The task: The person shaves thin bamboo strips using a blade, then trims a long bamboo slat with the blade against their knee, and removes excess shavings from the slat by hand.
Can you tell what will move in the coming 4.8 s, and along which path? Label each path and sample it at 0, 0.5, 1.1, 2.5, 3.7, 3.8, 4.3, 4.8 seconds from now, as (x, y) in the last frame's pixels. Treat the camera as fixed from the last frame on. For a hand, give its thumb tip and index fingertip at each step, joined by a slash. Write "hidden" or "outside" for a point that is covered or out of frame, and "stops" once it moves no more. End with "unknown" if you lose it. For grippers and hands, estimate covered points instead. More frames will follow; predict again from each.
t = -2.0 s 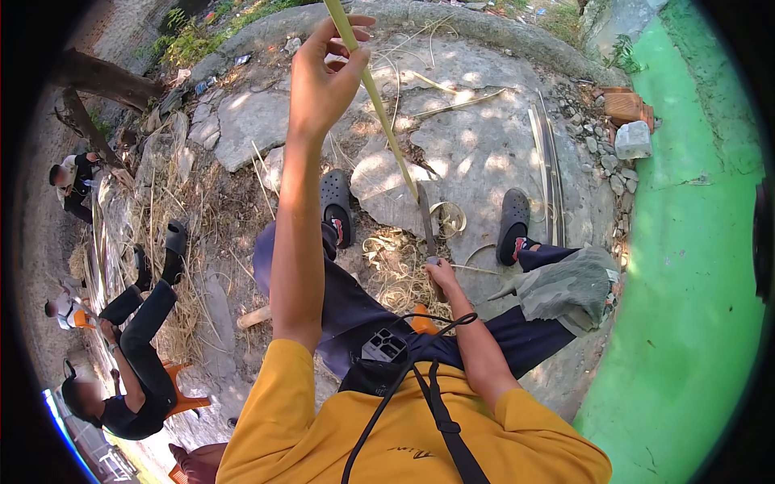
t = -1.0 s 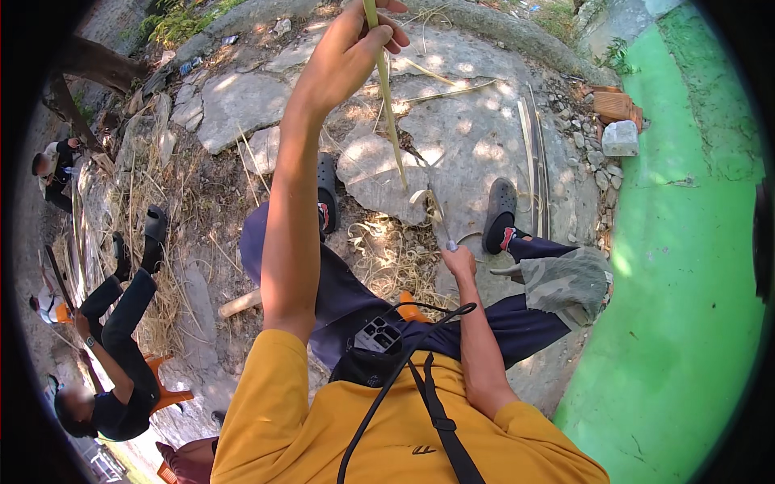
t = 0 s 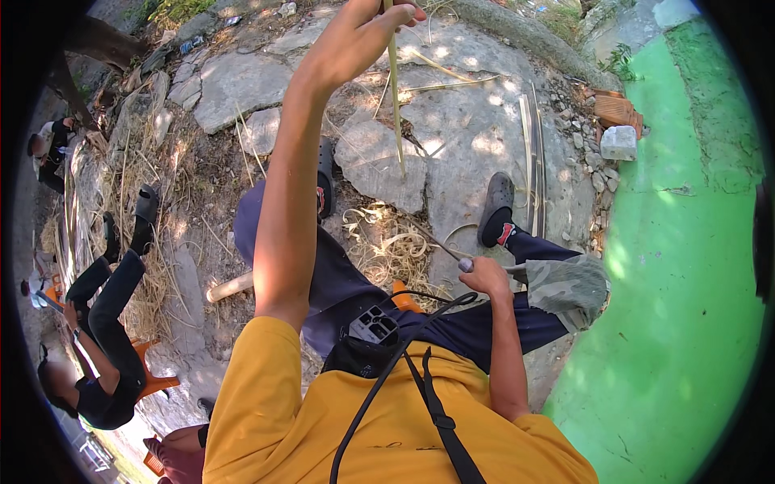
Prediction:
long pale bamboo slat: (392, 51) (399, 24) (416, 12) (425, 7) (356, 3) outside (362, 15) (367, 25)
machete with wooden handle: (448, 250) (455, 206) (458, 181) (452, 150) (418, 151) (417, 152) (403, 140) (402, 135)
left hand: (415, 4)/outside outside (438, 13)/(441, 10) (438, 35)/(448, 15) (438, 24)/(432, 17) (440, 13)/(430, 24) (417, 9)/(390, 53) (413, 11)/(385, 54)
right hand: (465, 274)/(474, 270) (457, 245)/(459, 250) (455, 224)/(455, 230) (459, 199)/(448, 213) (415, 220)/(422, 225) (415, 223)/(420, 225) (397, 224)/(404, 225) (401, 218)/(408, 217)

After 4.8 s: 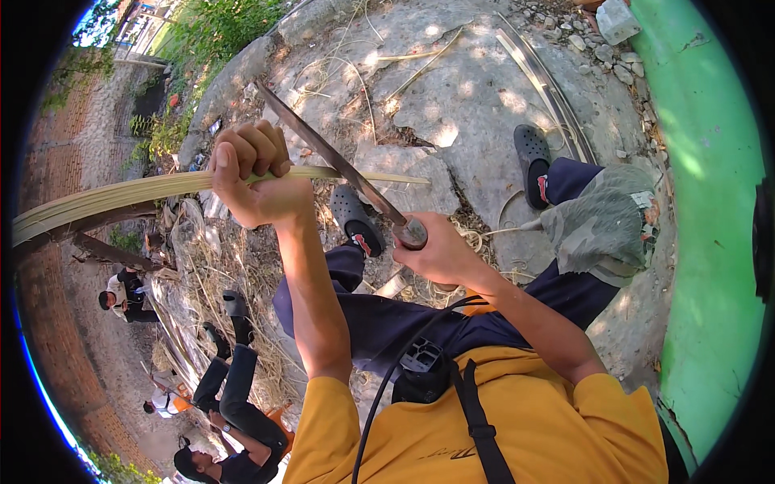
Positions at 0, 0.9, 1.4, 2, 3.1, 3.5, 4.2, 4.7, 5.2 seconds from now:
machete with wooden handle: (354, 177) (345, 177) (371, 175) (323, 176) (328, 162) (335, 167) (351, 170) (378, 181) (373, 184)
left hand: (217, 144)/(247, 169) (224, 153)/(247, 173) (227, 150)/(249, 171) (217, 147)/(242, 172) (228, 143)/(253, 170) (228, 142)/(249, 170) (241, 157)/(261, 180) (241, 161)/(260, 183) (239, 163)/(256, 183)
right hand: (393, 248)/(402, 242) (380, 246)/(390, 238) (395, 231)/(401, 227) (363, 237)/(368, 229) (364, 231)/(376, 230) (372, 232)/(378, 230) (385, 243)/(389, 238) (403, 237)/(408, 236) (402, 243)/(404, 238)

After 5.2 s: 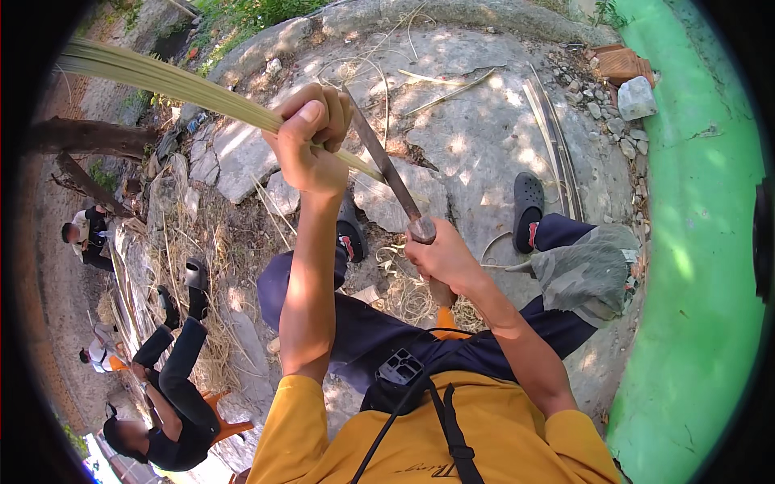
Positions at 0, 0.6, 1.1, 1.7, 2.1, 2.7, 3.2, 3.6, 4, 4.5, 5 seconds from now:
long pale bamboo slat: (260, 117) (255, 119) (262, 115) (263, 119) (263, 121) (273, 172) (274, 307) (308, 351) (374, 366) (393, 379) (345, 349)
machete with wooden handle: (395, 181) (369, 164) (385, 175) (389, 171) (411, 201) (463, 222) (453, 218) (459, 219) (466, 220) (471, 225) (483, 218)
left hand: (312, 102)/(309, 133) (295, 95)/(300, 129) (304, 93)/(304, 128) unknown
right hand: (406, 245)/(410, 241) (390, 235)/(395, 233) (399, 238)/(404, 235) (402, 240)/(410, 239) (418, 243)/(422, 243) (449, 245)/(453, 252) (449, 249)/(452, 255) (454, 250)/(458, 256) (458, 249)/(461, 254) (463, 250)/(468, 256) (476, 243)/(481, 252)

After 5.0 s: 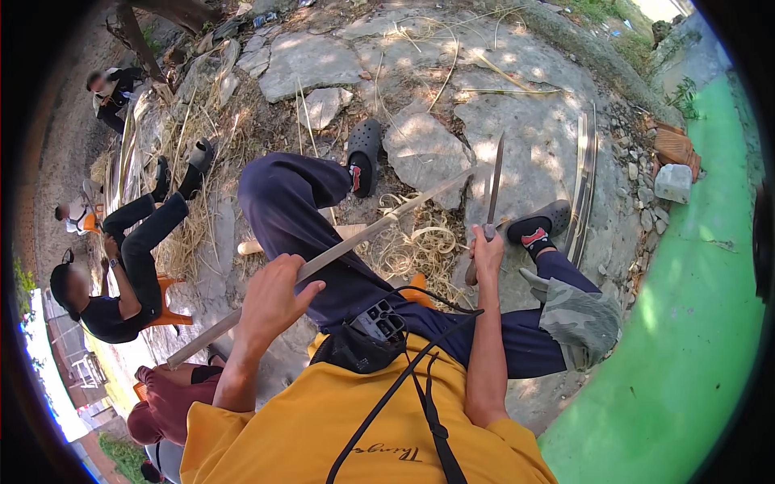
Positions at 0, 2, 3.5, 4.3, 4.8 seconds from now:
long pale bamboo slat: (317, 263) (419, 243) (420, 234) (419, 234) (416, 228)
machete with wooden handle: (493, 203) (444, 216) (457, 209) (463, 203) (451, 201)
left hand: (312, 276)/(302, 262) (419, 245)/(409, 254) (422, 229)/(425, 244) (408, 244)/(407, 239) (402, 241)/(404, 234)
right hand: (477, 222)/(477, 233) (454, 256)/(462, 248) (462, 251)/(466, 246) (472, 243)/(475, 237) (462, 236)/(463, 225)

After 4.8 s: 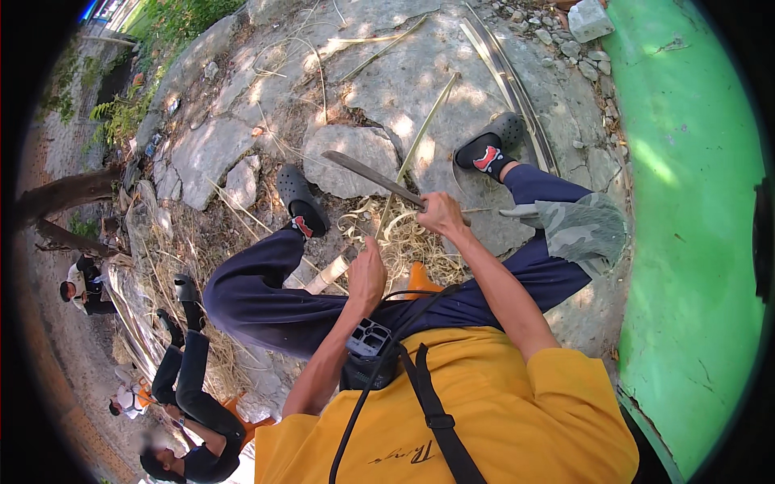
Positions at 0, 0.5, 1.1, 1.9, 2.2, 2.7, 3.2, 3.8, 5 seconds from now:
long pale bamboo slat: (378, 235) (379, 236) (373, 244) (379, 254) (366, 256) (372, 258) (387, 240) (390, 235) (380, 231)
machete with wooden handle: (394, 188) (394, 179) (379, 197) (420, 150) (374, 208) (406, 171) (391, 198) (390, 206) (382, 190)
left hand: (374, 254)/(371, 247) (375, 253)/(373, 247) (371, 252)/(369, 252) (375, 260)/(378, 267) (365, 261)/(370, 269) (371, 244)/(377, 256) (398, 226)/(406, 235) (396, 232)/(395, 237) (383, 230)/(382, 234)
right hand: (424, 211)/(420, 200) (423, 202)/(422, 196) (414, 216)/(413, 208) (440, 182)/(444, 177) (415, 226)/(412, 218) (431, 205)/(434, 203) (426, 221)/(425, 211) (427, 227)/(426, 218) (416, 211)/(413, 201)

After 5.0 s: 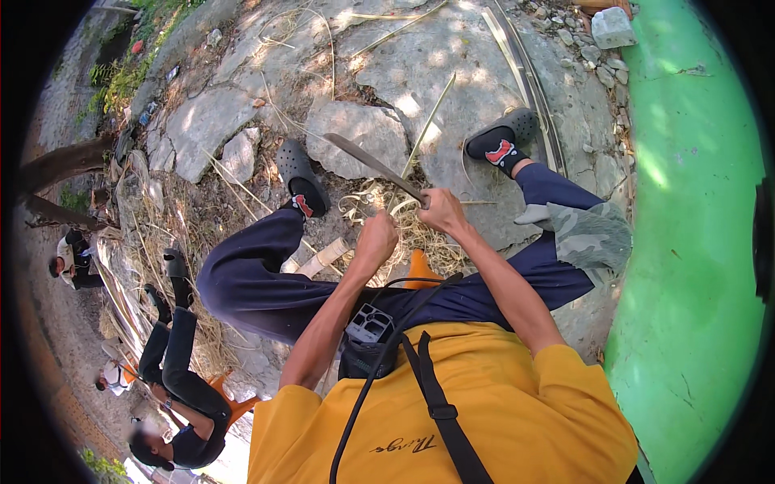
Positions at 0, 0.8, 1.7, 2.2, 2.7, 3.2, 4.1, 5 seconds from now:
long pale bamboo slat: (385, 218) (383, 216) (372, 229) (372, 235) (367, 236) (369, 236) (371, 242) (353, 253)
machete with wooden handle: (390, 174) (385, 181) (378, 194) (378, 188) (375, 197) (379, 189) (375, 188) (365, 192)
left hand: (389, 217)/(387, 221) (385, 218)/(383, 227) (378, 229)/(378, 238) (375, 235)/(372, 244) (376, 230)/(379, 241) (375, 235)/(377, 246) (373, 244)/(376, 257) (360, 258)/(364, 269)
right hand: (423, 199)/(421, 189) (421, 210)/(418, 203) (420, 220)/(416, 209) (416, 214)/(413, 206) (412, 227)/(408, 215) (417, 218)/(417, 209) (419, 208)/(415, 198) (405, 219)/(401, 207)

